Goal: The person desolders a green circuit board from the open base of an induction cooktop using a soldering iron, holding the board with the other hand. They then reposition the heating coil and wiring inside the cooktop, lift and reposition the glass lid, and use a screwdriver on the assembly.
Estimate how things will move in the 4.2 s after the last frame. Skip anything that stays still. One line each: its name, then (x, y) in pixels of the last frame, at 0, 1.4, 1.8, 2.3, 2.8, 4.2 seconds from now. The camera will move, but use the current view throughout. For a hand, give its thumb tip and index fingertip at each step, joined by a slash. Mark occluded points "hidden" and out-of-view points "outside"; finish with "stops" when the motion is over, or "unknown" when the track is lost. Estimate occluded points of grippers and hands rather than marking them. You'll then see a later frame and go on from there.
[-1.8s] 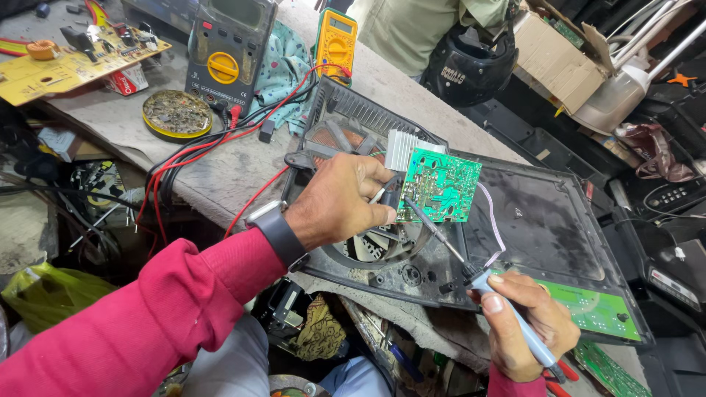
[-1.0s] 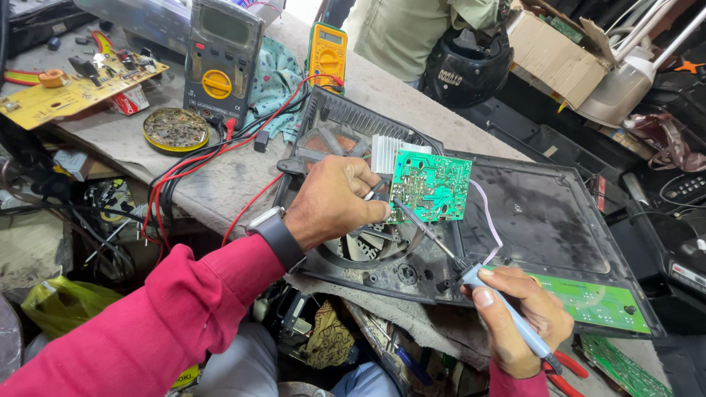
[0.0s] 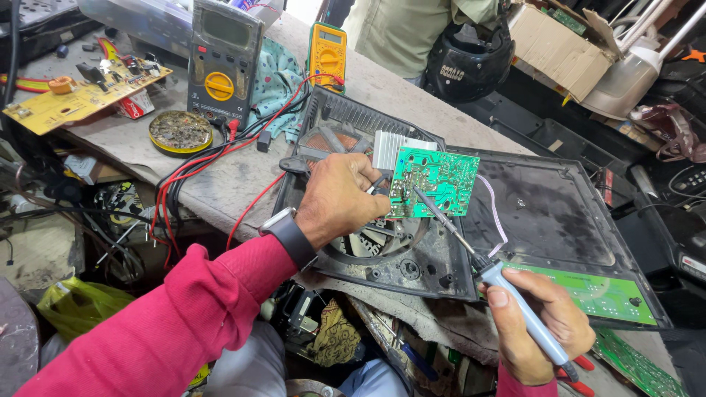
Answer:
soldering iron with light blue handle: (492, 276) (409, 292) (370, 297) (383, 283) (455, 261) (497, 250)
green circuit board with silver heatsink: (434, 184) (409, 182) (406, 185) (407, 183) (414, 187) (449, 189)
left hand: (386, 203)/(374, 187) (362, 204)/(353, 184) (358, 208)/(351, 189) (362, 210)/(351, 188) (366, 213)/(364, 193) (388, 211)/(403, 142)
right hand: (498, 289)/(508, 276) (403, 302)/(413, 292) (364, 315)/(365, 307) (379, 290)/(386, 289) (460, 271)/(470, 262) (504, 259)/(508, 247)

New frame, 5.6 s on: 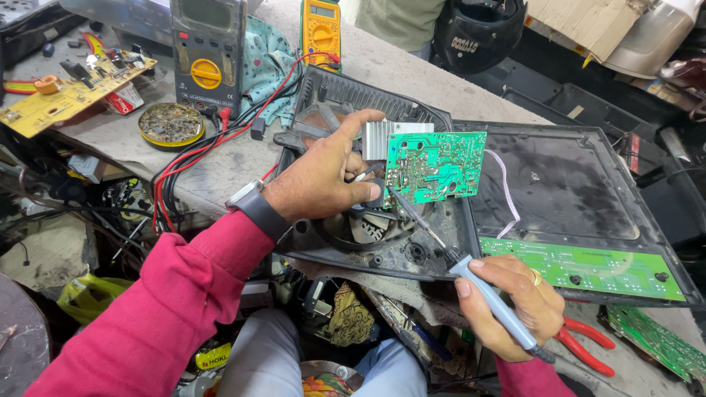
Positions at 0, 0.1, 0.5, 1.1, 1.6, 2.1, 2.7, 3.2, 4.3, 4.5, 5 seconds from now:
soldering iron with light blue handle: (463, 267) (464, 266) (459, 263) (450, 256) (444, 254) (445, 255) (442, 257) (443, 257) (444, 255) (447, 254) (451, 254)
green circuit board with silver heatsink: (435, 168) (433, 167) (425, 165) (419, 162) (414, 161) stops
left hand: (373, 193)/(379, 118) (373, 192)/(376, 115) (368, 191)/(366, 115) (366, 186)/(348, 105) (363, 185)/(344, 102) (362, 186)/(343, 105) (360, 186)/(342, 106) (361, 186)/(341, 105) stops
right hand: (465, 278)/(479, 263) (465, 277)/(479, 260) (461, 274)/(475, 258) (451, 268)/(465, 252) (444, 268)/(457, 250) (447, 267)/(459, 250) (444, 269)/(456, 253) (445, 269)/(458, 254) (445, 268)/(458, 252) (449, 265)/(462, 251) (453, 266)/(467, 249)

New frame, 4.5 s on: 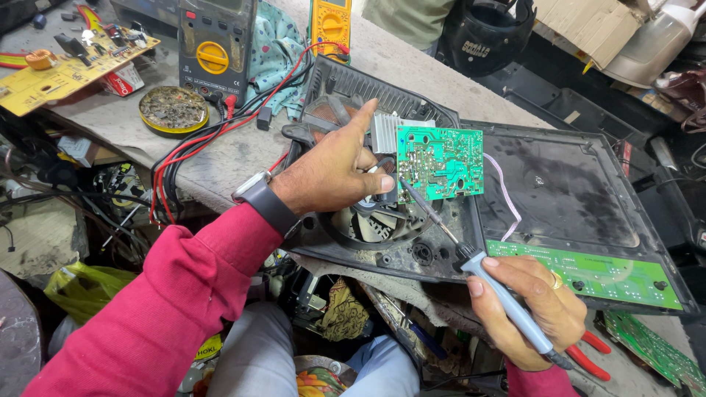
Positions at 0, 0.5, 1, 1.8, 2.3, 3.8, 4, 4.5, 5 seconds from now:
soldering iron with light blue handle: (475, 264) (479, 264) (474, 264) (493, 272) (490, 271) (455, 308) (453, 306) (447, 306) (435, 308)
left hand: (387, 185)/(368, 100) (387, 183)/(367, 100) (387, 183)/(366, 100) (386, 184)/(369, 100) (389, 186)/(370, 100) (385, 199)/(359, 106) (386, 199)/(354, 104) (387, 195)/(367, 102) (383, 194)/(359, 103)
right hand: (476, 275)/(493, 262) (480, 275)/(498, 259) (476, 274)/(492, 261) (494, 282)/(509, 266) (494, 284)/(504, 270) (449, 312)/(465, 309) (447, 310)/(462, 306) (438, 312)/(454, 307) (427, 313)/(441, 307)

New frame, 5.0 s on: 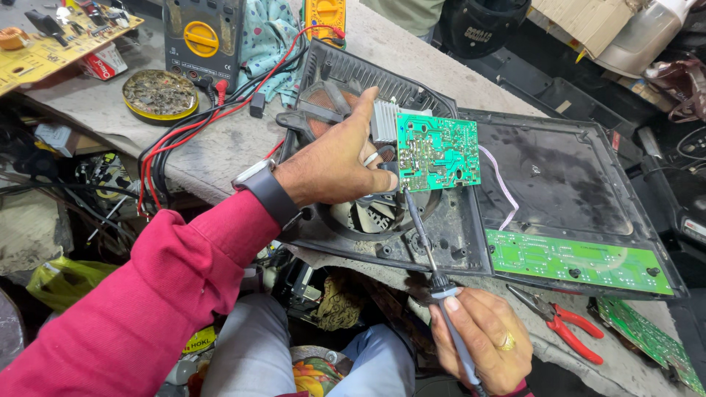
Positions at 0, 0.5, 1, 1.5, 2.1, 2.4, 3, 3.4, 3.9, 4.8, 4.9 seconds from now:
soldering iron with light blue handle: (445, 297) (458, 288) (484, 268) (480, 279) (474, 287) (467, 288) (472, 289) (470, 288) (473, 286) (471, 276) (472, 267)
green circuit board with silver heatsink: (438, 152) (440, 151) (445, 153) (447, 159) (445, 160) (445, 160) (448, 159) (446, 161) (444, 160) (453, 153) (451, 147)
left hand: (390, 182)/(364, 87) (390, 182)/(372, 87) (391, 182)/(379, 86) (387, 190)/(376, 90) (388, 192)/(373, 84) (389, 191)/(375, 84) (390, 192)/(376, 85) (390, 192)/(375, 87) (388, 193)/(372, 88) (396, 186)/(386, 91) (396, 181)/(388, 89)
right hand: (435, 302)/(452, 296) (453, 296)/(471, 288) (488, 287)/(502, 263) (483, 299)/(498, 274) (475, 304)/(493, 284) (467, 305)/(486, 285) (470, 303)/(491, 285) (468, 303)/(488, 285) (473, 299)/(493, 284) (466, 291)/(488, 271) (468, 284)/(487, 263)

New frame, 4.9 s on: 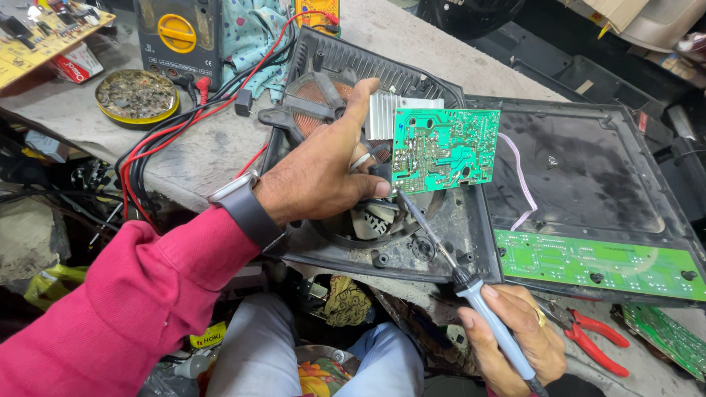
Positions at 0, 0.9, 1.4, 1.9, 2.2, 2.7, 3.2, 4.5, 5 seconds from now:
soldering iron with light blue handle: (472, 291) (500, 278) (480, 282) (465, 297) (482, 287) (484, 279) (487, 277) (493, 242) (504, 251)
green circuit board with silver heatsink: (445, 149) (428, 149) (417, 152) (423, 158) (424, 161) (422, 157) (423, 157) (421, 145) (430, 155)
left hand: (380, 191)/(367, 81) (366, 189)/(353, 76) (360, 192)/(341, 75) (363, 198)/(346, 82) (362, 200)/(347, 82) (362, 196)/(346, 80) (364, 198)/(344, 80) (365, 186)/(353, 73) (370, 193)/(359, 77)
right hand: (467, 310)/(490, 288) (509, 299)/(517, 276) (485, 302)/(498, 277) (468, 318)/(486, 294) (484, 306)/(503, 280) (488, 299)/(507, 274) (492, 297)/(509, 277) (498, 264)/(503, 233) (514, 273)/(516, 247)

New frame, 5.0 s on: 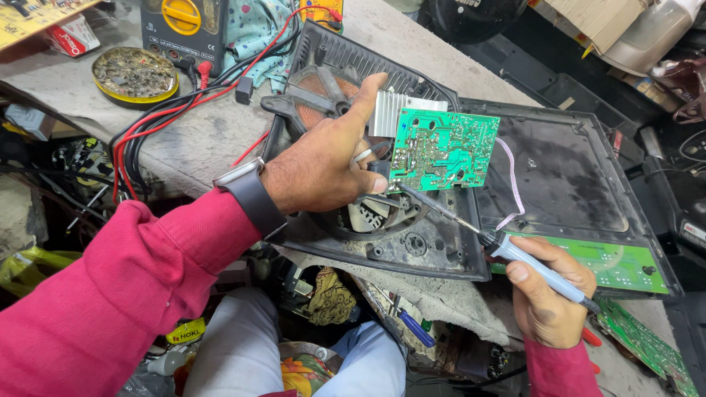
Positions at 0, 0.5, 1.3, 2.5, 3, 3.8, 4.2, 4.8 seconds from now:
soldering iron with light blue handle: (504, 248) (512, 246) (498, 245) (487, 245) (482, 245) (477, 245) (470, 256) (447, 277)
green circuit board with silver heatsink: (443, 150) (439, 149) (432, 155) (433, 157) (431, 156) (429, 160) stops
left hand: (381, 185)/(379, 69) (374, 187)/(370, 67) (368, 192)/(369, 71) (364, 193)/(362, 76) (362, 193)/(362, 74) (356, 199)/(356, 80) (353, 200)/(350, 81) (356, 200)/(358, 79)
right hand: (513, 269)/(516, 244) (530, 266)/(525, 239) (525, 268)/(516, 239) (507, 263)/(498, 241) (503, 261)/(493, 240) (497, 263)/(489, 241) (474, 276)/(484, 250) (441, 304)/(463, 280)

